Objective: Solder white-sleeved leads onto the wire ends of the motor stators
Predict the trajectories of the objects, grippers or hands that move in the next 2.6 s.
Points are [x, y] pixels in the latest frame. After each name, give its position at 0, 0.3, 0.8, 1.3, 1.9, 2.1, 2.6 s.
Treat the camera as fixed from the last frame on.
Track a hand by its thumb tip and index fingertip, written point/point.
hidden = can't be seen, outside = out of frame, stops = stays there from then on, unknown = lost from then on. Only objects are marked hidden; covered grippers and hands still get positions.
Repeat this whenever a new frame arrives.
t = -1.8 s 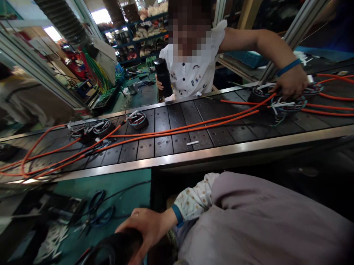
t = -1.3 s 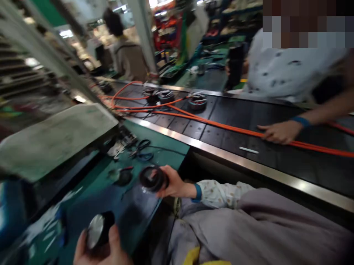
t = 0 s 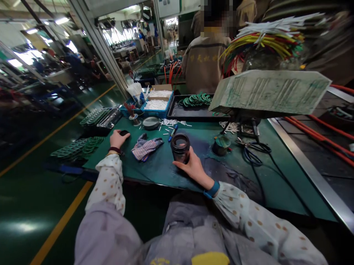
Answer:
black drinking bottle: [180, 149] [179, 149] [173, 145] [187, 145] stops
round black bottle cap: [123, 135] [128, 132] [131, 131] stops
left hand: [128, 133]/[119, 132] [130, 132]/[118, 127] [157, 139]/[152, 131] [188, 166]/[181, 162] [228, 156]/[223, 147] [241, 157]/[231, 149] [257, 231]/[312, 230]
right hand: [173, 162]/[180, 148] [175, 163]/[180, 144] [167, 163]/[176, 138] [166, 221]/[169, 194] [176, 210]/[180, 192] [182, 207]/[182, 194] outside/[262, 244]

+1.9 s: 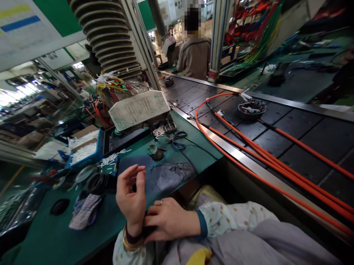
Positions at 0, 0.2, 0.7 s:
left hand: [140, 172]/[136, 167] [151, 166]/[147, 162] [190, 208]/[206, 181]
right hand: [142, 251]/[143, 227] [148, 241]/[146, 226] [193, 221]/[193, 217]

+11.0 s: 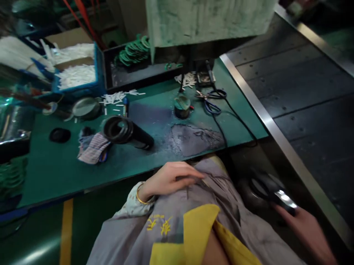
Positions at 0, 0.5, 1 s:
black drinking bottle: [128, 133] [128, 133] [136, 145]
left hand: [195, 185]/[205, 183] [148, 160]/[103, 124] [142, 151]/[132, 131]

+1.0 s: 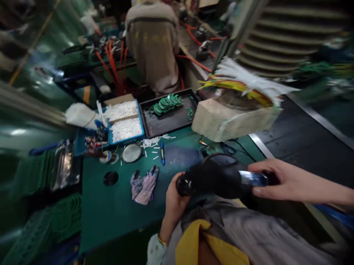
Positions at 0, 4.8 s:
black drinking bottle: [185, 185] [167, 182]
left hand: [189, 190]/[181, 174] [241, 236]/[245, 225]

